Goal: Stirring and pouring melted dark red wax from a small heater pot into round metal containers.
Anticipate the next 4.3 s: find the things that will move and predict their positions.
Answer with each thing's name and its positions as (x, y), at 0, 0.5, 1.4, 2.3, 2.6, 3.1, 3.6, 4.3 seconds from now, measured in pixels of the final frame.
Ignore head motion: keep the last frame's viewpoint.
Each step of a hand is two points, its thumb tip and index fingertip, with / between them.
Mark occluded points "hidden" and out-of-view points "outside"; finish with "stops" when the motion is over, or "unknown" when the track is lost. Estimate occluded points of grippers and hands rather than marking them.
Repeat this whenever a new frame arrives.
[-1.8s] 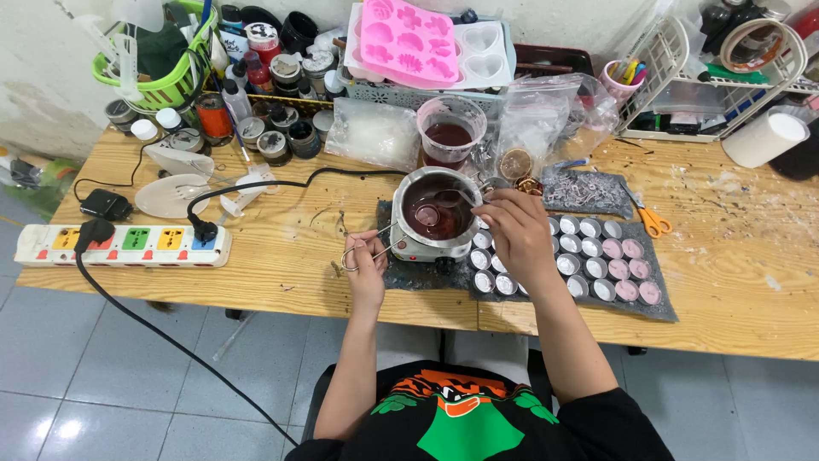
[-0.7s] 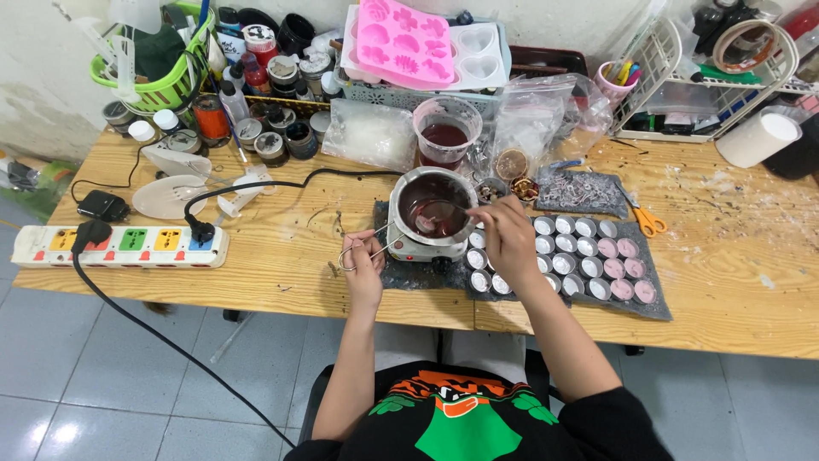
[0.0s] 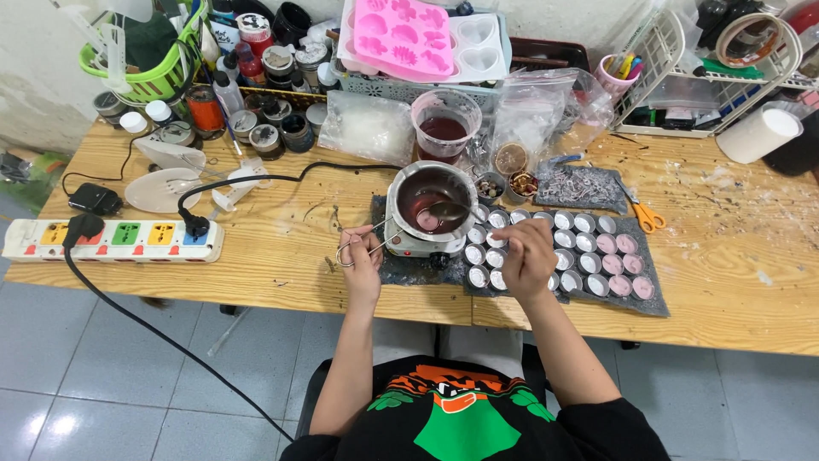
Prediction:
metal spoon: (473, 220) (447, 221) (461, 227) (459, 201) (465, 200) (464, 209) stops
metal tweezers: hidden hidden hidden hidden hidden (523, 246) (534, 217) (491, 247)
right hand: (509, 235)/(501, 234) (453, 235)/(454, 225) (480, 259)/(478, 249) (471, 213)/(469, 204) (480, 200)/(476, 198) (532, 227)/(542, 230) (535, 232)/(540, 235) (504, 254)/(492, 245)

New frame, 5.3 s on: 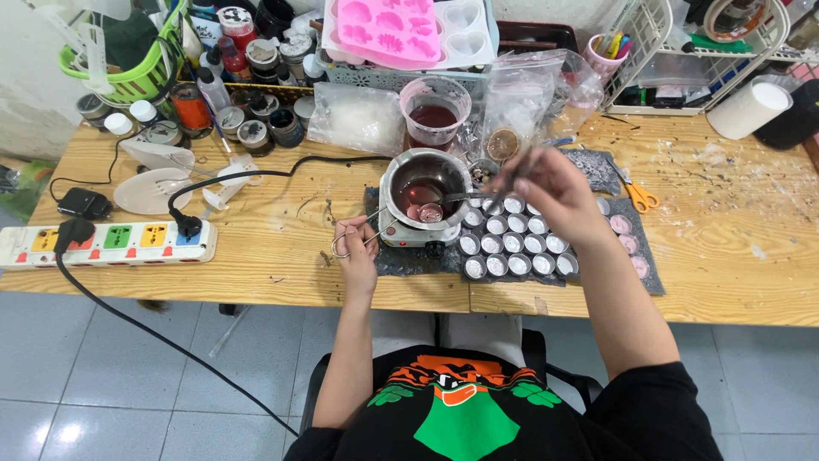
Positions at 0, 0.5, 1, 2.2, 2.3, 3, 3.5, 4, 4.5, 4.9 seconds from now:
metal tweezers: (507, 187) (440, 196) (459, 201) (485, 220) (484, 219) (489, 215) (648, 207) (643, 205) (641, 200) (637, 201)
round metal tealight cup: (430, 214) (430, 214) (437, 207) (458, 209) (458, 211) (463, 206) (628, 193) (628, 204) stops
right hand: (514, 186)/(509, 169) (450, 200)/(465, 192) (480, 211)/(474, 204) (501, 232)/(504, 226) (500, 232)/(504, 228) (509, 225)/(509, 222) (668, 215)/(671, 220) (660, 209)/(665, 211) (649, 203)/(659, 204) (643, 205)/(652, 206)

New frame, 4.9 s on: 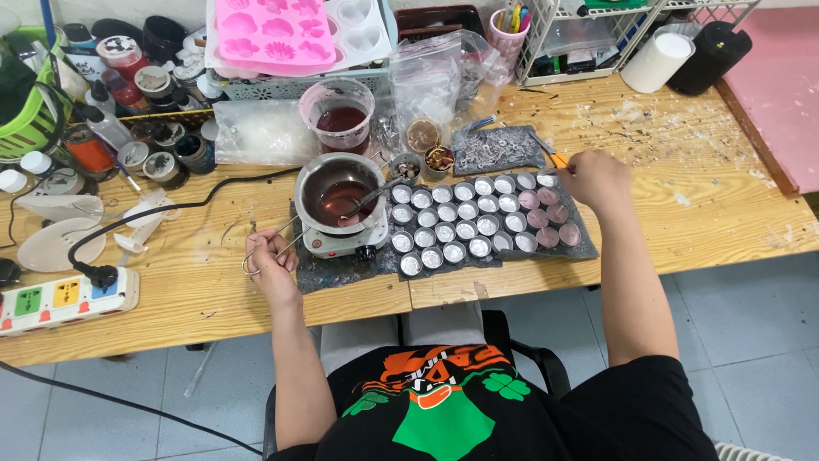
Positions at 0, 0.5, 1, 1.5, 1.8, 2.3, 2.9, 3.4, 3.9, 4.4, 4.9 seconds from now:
metal tweezers: (561, 170) (536, 179) (483, 197) (459, 215) (474, 206) stops
round metal tealight cup: (546, 179) (541, 180) (541, 180) (541, 180) (541, 180) (541, 180) (541, 180) (560, 179) (545, 173) (532, 168) (532, 162)
round pink wax piece: hidden hidden hidden hidden (339, 209) (331, 200) (330, 184) stops
left hand: (259, 238)/(273, 236) (258, 241)/(273, 238) (263, 240)/(271, 234) (264, 242)/(271, 238) (264, 244)/(274, 238) (264, 241)/(273, 235) (303, 261)/(294, 249) (489, 256)/(483, 247) (539, 217)/(532, 197) (547, 219)/(531, 194) (550, 217)/(533, 196)
right hand: (560, 174)/(570, 174) (543, 179)/(552, 180) (482, 206)/(492, 206) (431, 214)/(440, 196) (370, 196)/(364, 185) (368, 208)/(361, 201) (393, 211)/(389, 192) (563, 175)/(560, 168) (529, 181)/(531, 175) (535, 163)/(537, 164) (537, 160)/(538, 160)

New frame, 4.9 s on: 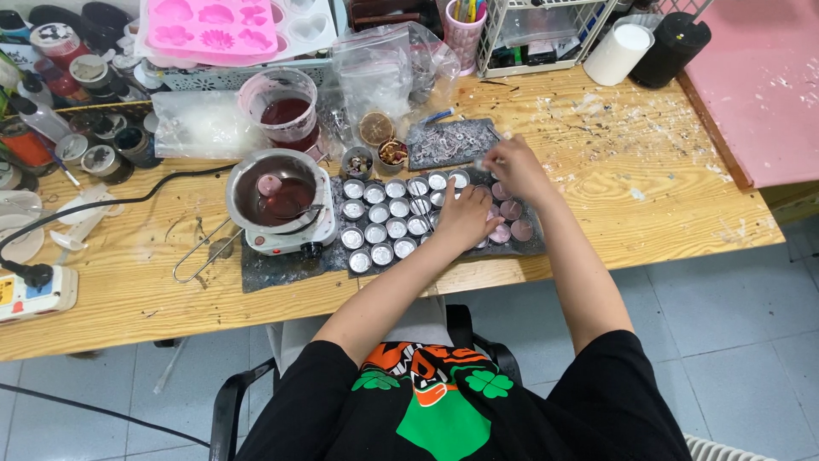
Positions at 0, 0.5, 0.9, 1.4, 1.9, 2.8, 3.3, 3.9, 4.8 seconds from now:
round metal tealight cup: (484, 164) (499, 178) stops
round pink wax piece: (269, 184) (269, 184) (269, 184) (269, 184) (269, 184) (269, 184) (269, 184) (269, 184) (279, 217)
left hand: (500, 221)/(485, 199) (475, 214)/(479, 186) (475, 211)/(480, 186) (476, 211)/(482, 182) (437, 254)/(441, 225) (446, 261)/(440, 240) (324, 299)/(333, 285) (208, 266)/(181, 251) (192, 251)/(206, 245)
right hand: (487, 163)/(488, 163) (492, 202)/(495, 188) (483, 205)/(491, 191) (483, 200)/(494, 185) (471, 227)/(481, 210) (467, 245)/(464, 231) (394, 258)/(396, 240) (290, 223)/(286, 210) (330, 186)/(319, 189)

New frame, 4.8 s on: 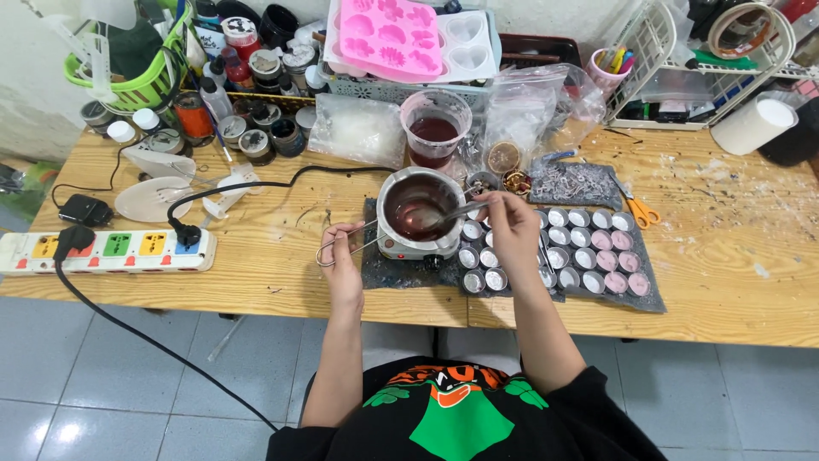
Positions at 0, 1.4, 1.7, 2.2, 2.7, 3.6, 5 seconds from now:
metal spoon: (457, 213) (441, 201) (444, 200) (432, 208) (420, 214) (432, 204) (436, 201)
left hand: (341, 232)/(353, 229) (378, 251)/(358, 224) (380, 246)/(359, 234) stops
right hand: (490, 198)/(476, 199) (463, 206)/(456, 198) (464, 217)/(455, 205) (447, 221)/(441, 211) (445, 231)/(428, 220) (446, 211)/(443, 205) (444, 203)/(446, 199)

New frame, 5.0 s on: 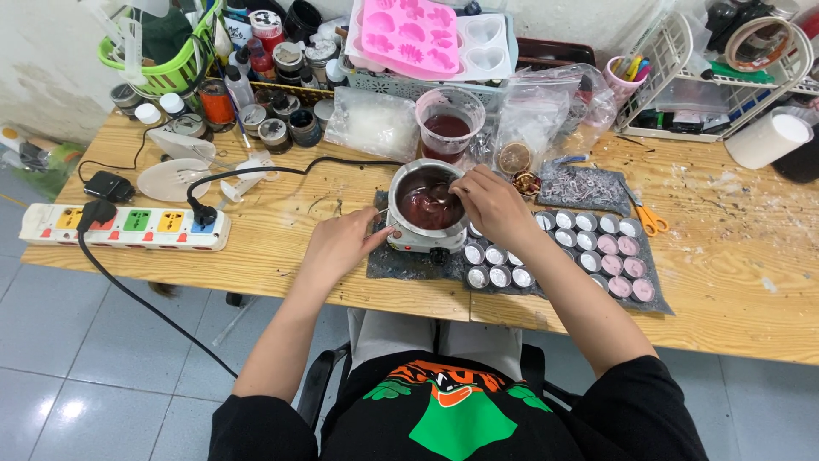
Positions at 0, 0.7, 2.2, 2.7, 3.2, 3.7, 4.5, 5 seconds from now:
right hand: (455, 191)/(457, 187) (460, 182)/(461, 181) (466, 186)/(465, 181) (457, 208)/(453, 200) (456, 223)/(447, 211) (461, 215)/(454, 206) (463, 211)/(460, 203) (458, 199)/(456, 196)

